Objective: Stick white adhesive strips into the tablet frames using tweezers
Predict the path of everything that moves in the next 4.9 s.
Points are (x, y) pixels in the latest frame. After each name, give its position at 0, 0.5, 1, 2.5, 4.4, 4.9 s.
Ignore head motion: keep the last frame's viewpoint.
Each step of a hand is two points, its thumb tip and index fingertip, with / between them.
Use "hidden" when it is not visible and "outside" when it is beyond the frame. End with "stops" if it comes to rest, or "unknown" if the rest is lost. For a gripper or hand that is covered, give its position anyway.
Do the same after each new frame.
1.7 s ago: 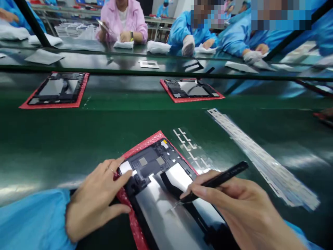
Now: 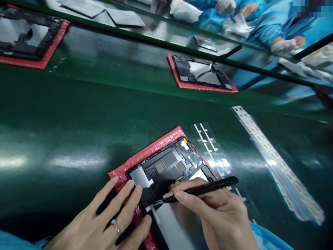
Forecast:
black tweezers: (200, 190) (201, 191) (209, 194) (209, 204) (280, 210) hidden
tablet frame on red bubble wrap: (202, 73) (202, 73) (202, 73) (202, 73) (202, 73) (146, 71)
small white adhesive strip: (152, 210) (154, 210) (158, 214) hidden hidden hidden
left hand: (132, 242)/(150, 218) (137, 236)/(148, 210) (143, 236)/(153, 208) (147, 245)/(152, 206) unknown
right hand: (176, 190)/(176, 193) (177, 191)/(176, 194) (183, 191)/(181, 191) (184, 205)/(180, 204) (257, 204)/(247, 211) (163, 67)/(161, 63)

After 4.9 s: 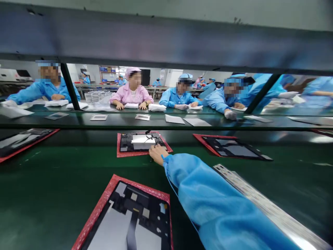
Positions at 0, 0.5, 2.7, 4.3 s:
tablet frame on red bubble wrap: hidden (105, 205) hidden (89, 168)
tablet frame on red bubble wrap: (143, 144) (143, 144) outside outside
right hand: (149, 153)/(148, 150) (159, 148)/(159, 143) outside unknown

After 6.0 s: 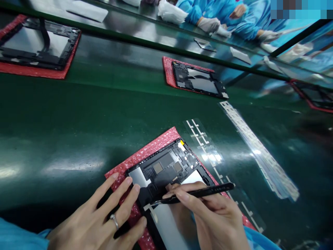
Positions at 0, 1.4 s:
black tweezers: (195, 194) (203, 191)
left hand: outside/(144, 218) (146, 245)/(152, 204)

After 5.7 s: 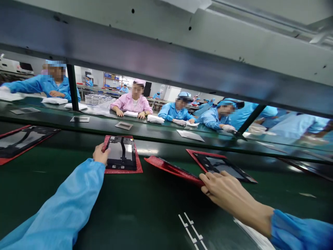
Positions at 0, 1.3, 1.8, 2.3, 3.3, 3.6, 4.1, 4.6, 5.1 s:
black tweezers: hidden hidden hidden hidden (220, 206) (217, 206) (258, 232) outside outside
tablet frame on red bubble wrap: (121, 153) hidden (78, 143) stops
tablet frame on red bubble wrap: (176, 171) outside outside outside outside outside outside outside outside
small white adhesive strip: hidden hidden hidden hidden (199, 219) (197, 217) (222, 240) outside outside

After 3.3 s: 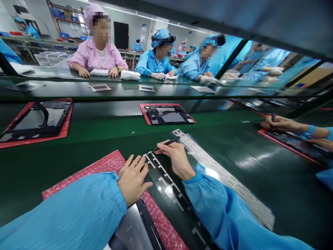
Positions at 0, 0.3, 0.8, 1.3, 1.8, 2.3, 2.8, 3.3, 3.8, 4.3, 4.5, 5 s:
black tweezers: (165, 144) (163, 145) (178, 156) (140, 195) outside (89, 240) (89, 238) (90, 237) (91, 237) (100, 229) (100, 243) outside
tablet frame on red bubble wrap: (120, 215) (120, 215) (120, 215) (118, 248) stops
small white adhesive strip: (148, 158) (146, 158) (151, 169) (115, 218) outside outside outside outside outside outside hidden hidden
right hand: (159, 140)/(156, 141) (159, 140)/(156, 141) (172, 151)/(173, 155) unknown

